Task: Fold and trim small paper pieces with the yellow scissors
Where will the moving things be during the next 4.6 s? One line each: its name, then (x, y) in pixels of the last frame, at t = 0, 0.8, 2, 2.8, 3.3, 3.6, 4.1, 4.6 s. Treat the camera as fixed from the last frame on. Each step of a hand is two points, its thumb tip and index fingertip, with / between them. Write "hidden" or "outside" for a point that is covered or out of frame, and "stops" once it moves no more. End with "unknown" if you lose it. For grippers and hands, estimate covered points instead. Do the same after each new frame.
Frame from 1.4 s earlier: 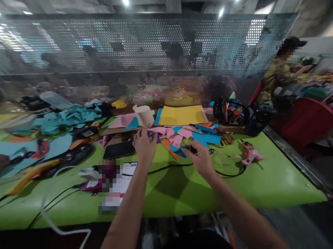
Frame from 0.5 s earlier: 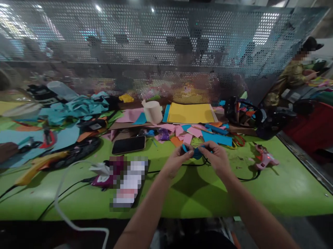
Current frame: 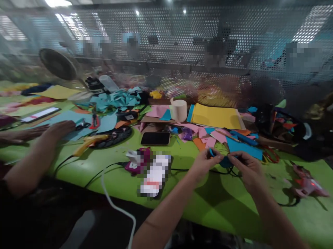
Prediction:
small blue paper piece: (224, 161) (224, 163) (207, 190) (225, 151) (215, 153) (214, 153) (215, 155) (212, 152)
left hand: (226, 156)/(219, 157) (226, 157)/(223, 154) (201, 140)/(203, 143) (213, 144)/(219, 147) (224, 155)/(222, 151) (224, 156)/(222, 151) (228, 160)/(225, 153) (222, 155)/(221, 150)
right hand: (229, 158)/(228, 157) (228, 161)/(231, 158) (214, 196)/(212, 192) (225, 156)/(229, 155) (219, 164)/(220, 166) (219, 164)/(221, 168) (221, 165)/(223, 167) (222, 163)/(221, 159)

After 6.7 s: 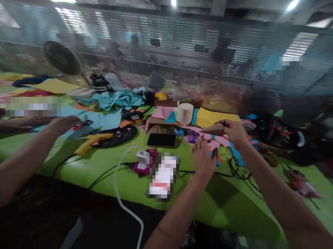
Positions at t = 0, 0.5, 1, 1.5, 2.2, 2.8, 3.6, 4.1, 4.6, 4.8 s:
brown paper piece: (214, 129) (242, 153) (245, 149) (245, 153) (244, 152) (241, 152) (223, 144) (218, 139) stops
large blue paper offcut: (238, 154) (238, 154) (238, 154) (238, 154) (238, 154) (238, 154) (238, 154) (244, 153) (246, 150) (243, 146)
left hand: (217, 149)/(211, 141) (231, 159)/(230, 149) (232, 157)/(230, 157) (232, 157)/(227, 160) (232, 156)/(230, 161) (236, 160)/(229, 160) (220, 146)/(216, 147) (216, 143)/(213, 142) stops
right hand: (218, 129)/(215, 125) (241, 150)/(235, 145) (245, 157)/(240, 147) (235, 161)/(233, 149) (240, 153)/(237, 149) (238, 153)/(237, 152) (262, 150)/(259, 148) (252, 157)/(252, 151) (252, 152)/(249, 154) (246, 150)/(242, 149)

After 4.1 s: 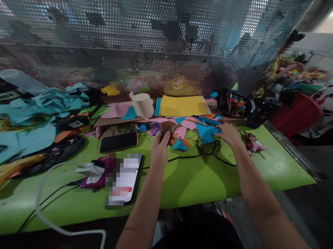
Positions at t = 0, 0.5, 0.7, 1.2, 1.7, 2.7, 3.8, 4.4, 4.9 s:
brown paper piece: (168, 128) (167, 128) (168, 128) (168, 128) (174, 132) (175, 131) stops
yellow-handled scissors: (233, 130) (233, 130) (233, 130) (233, 130) (230, 134) (140, 162) (145, 162) (149, 161) (143, 163)
large blue paper offcut: (207, 132) (207, 129) (203, 126) (192, 131) stops
left hand: (172, 132)/(171, 131) (172, 133)/(171, 131) (172, 133)/(171, 130) (173, 132)/(171, 131) (177, 133)/(176, 134) (176, 133)/(176, 133) (179, 135)/(180, 135) stops
right hand: (216, 133)/(216, 128) (215, 130)/(213, 131) (208, 130)/(206, 129) (226, 130)/(224, 126) (234, 133)/(233, 127) (200, 142)/(197, 132) (194, 153)/(193, 146) stops

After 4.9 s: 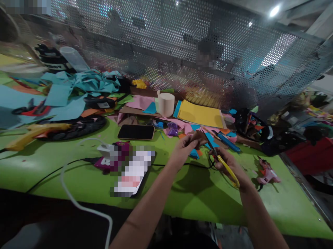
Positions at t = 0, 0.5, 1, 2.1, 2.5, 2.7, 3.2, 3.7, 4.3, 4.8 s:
left hand: (201, 140)/(200, 142) (198, 138)/(198, 141) (198, 137)/(194, 146) (200, 141)/(200, 144) (199, 138)/(200, 141) (201, 140)/(201, 135) (201, 140)/(199, 138) (199, 139)/(197, 138) (201, 141)/(199, 139) (201, 142)/(200, 140)

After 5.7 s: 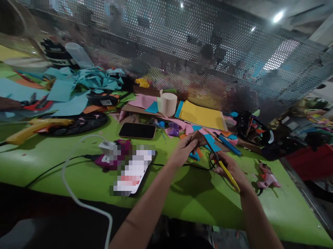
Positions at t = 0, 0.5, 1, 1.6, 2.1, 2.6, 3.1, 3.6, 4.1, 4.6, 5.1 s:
brown paper piece: (200, 139) (199, 140) (202, 142) (202, 142) (202, 142) (202, 143) (205, 146) (208, 150) (207, 145) (207, 147) (208, 144)
yellow-handled scissors: (221, 163) (220, 163) (220, 162) (220, 162) (226, 154) (235, 151) (241, 157) stops
left hand: (200, 140)/(196, 146) (200, 139)/(196, 146) (202, 144)/(202, 146) (203, 143)/(201, 148) (200, 139)/(199, 148) (198, 139)/(198, 151) (205, 144)/(205, 146) (207, 149)/(205, 152) (208, 147)/(204, 151) (203, 144)/(203, 150) (204, 143)/(204, 141)
right hand: (214, 169)/(212, 161) (211, 168)/(212, 161) (212, 167)/(212, 160) (211, 167)/(212, 161) (219, 157)/(220, 152) (236, 149)/(232, 140) (205, 153)/(203, 151) (206, 154)/(203, 153) (207, 151)/(207, 150) (210, 152)/(211, 152) (211, 149)/(211, 150)

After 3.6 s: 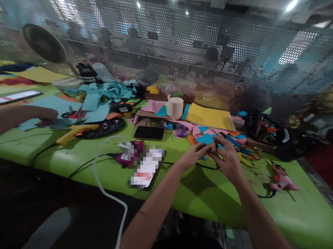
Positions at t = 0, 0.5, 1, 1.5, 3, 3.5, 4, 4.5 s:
brown paper piece: (212, 148) (212, 144) (211, 146) (212, 143) (215, 147) (213, 148) (206, 143) (206, 142)
left hand: (211, 147)/(210, 151) (211, 146)/(209, 149) (207, 143)/(208, 149) (208, 141)/(209, 140) (215, 150)/(209, 152) (213, 149)/(209, 149) (210, 145)/(207, 144) (209, 144)/(206, 144)
right hand: (210, 152)/(208, 151) (212, 149)/(212, 149) (214, 150)/(215, 150) (215, 147)/(215, 148) (213, 148)/(215, 145) (214, 147)/(214, 149) (250, 156)/(245, 148) (245, 154)/(244, 141)

